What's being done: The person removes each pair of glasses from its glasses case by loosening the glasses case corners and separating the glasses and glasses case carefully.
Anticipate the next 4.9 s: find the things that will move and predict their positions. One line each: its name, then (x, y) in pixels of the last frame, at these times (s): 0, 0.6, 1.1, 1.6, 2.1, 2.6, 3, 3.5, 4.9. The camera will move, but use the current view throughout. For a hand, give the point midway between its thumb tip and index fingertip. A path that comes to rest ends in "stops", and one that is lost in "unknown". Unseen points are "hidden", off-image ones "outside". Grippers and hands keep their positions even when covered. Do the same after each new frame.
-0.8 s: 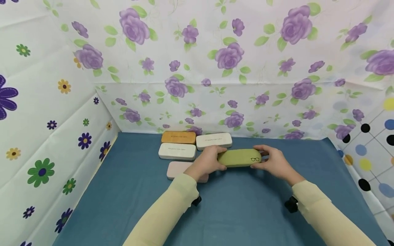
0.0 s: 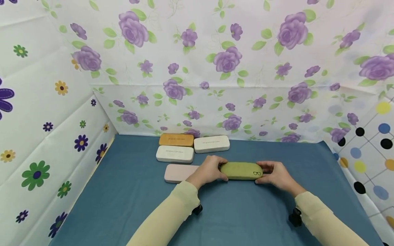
left hand: (225, 168) (222, 167) (220, 166) (220, 167) (221, 166) (220, 165) (221, 165) (220, 162) (220, 156)

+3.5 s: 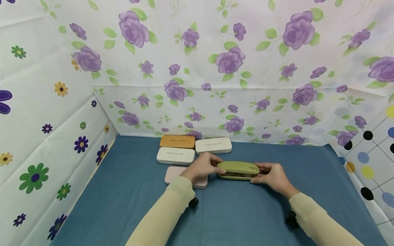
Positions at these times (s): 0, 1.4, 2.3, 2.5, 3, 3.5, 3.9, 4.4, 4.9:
right hand: (249, 170) (251, 171) (250, 171) (251, 170) (251, 170) (251, 168) (243, 168) (239, 167) (236, 166)

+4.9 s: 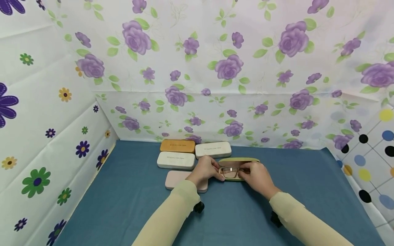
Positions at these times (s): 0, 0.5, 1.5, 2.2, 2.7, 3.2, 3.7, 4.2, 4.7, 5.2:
thin-framed glasses: (238, 172) (239, 170) (241, 172) (254, 166) (279, 149) (281, 150) (281, 154) (282, 153) (279, 152) (279, 153)
right hand: (236, 169) (237, 168) (239, 169) (252, 162) (276, 147) (278, 147) (278, 151) (278, 151) (276, 150) (274, 150)

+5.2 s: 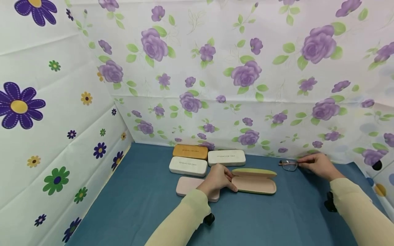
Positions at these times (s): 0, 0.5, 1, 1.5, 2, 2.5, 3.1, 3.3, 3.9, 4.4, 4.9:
left hand: (233, 182) (233, 182) (233, 182) (233, 182) (234, 182) (233, 163) (233, 163) (233, 165) (234, 167) stops
right hand: (293, 161) (296, 151) (280, 165) (270, 167) (270, 168) (270, 168) (270, 169) (269, 169) (269, 170) stops

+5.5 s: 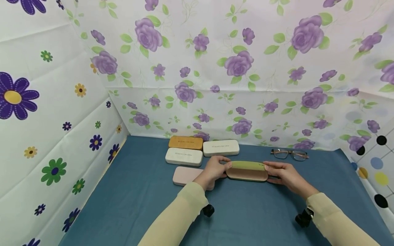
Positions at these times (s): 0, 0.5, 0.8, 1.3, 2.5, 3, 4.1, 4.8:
green glasses case: (247, 171) (247, 172) (247, 173) (252, 167) (255, 159) (255, 158) (256, 162) (256, 162)
left hand: (229, 161) (228, 167) (228, 168) (233, 166) (238, 159) (239, 160) (212, 144) (207, 149)
right hand: (260, 164) (259, 170) (259, 170) (263, 168) (268, 161) (268, 160) (241, 145) (230, 145)

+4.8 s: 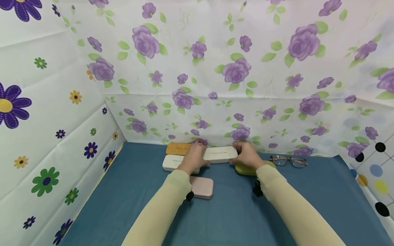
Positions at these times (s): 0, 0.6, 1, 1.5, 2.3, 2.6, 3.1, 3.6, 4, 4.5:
white glasses case: (220, 154) (221, 155) (221, 155) (223, 151) (238, 165) (242, 180) (245, 194) (247, 194) (247, 190) (246, 190)
left hand: (206, 156) (206, 157) (206, 154) (208, 151) (220, 164) (224, 177) (226, 190) (229, 190) stops
right hand: (228, 151) (228, 153) (228, 152) (233, 147) (251, 164) (256, 179) (257, 192) stops

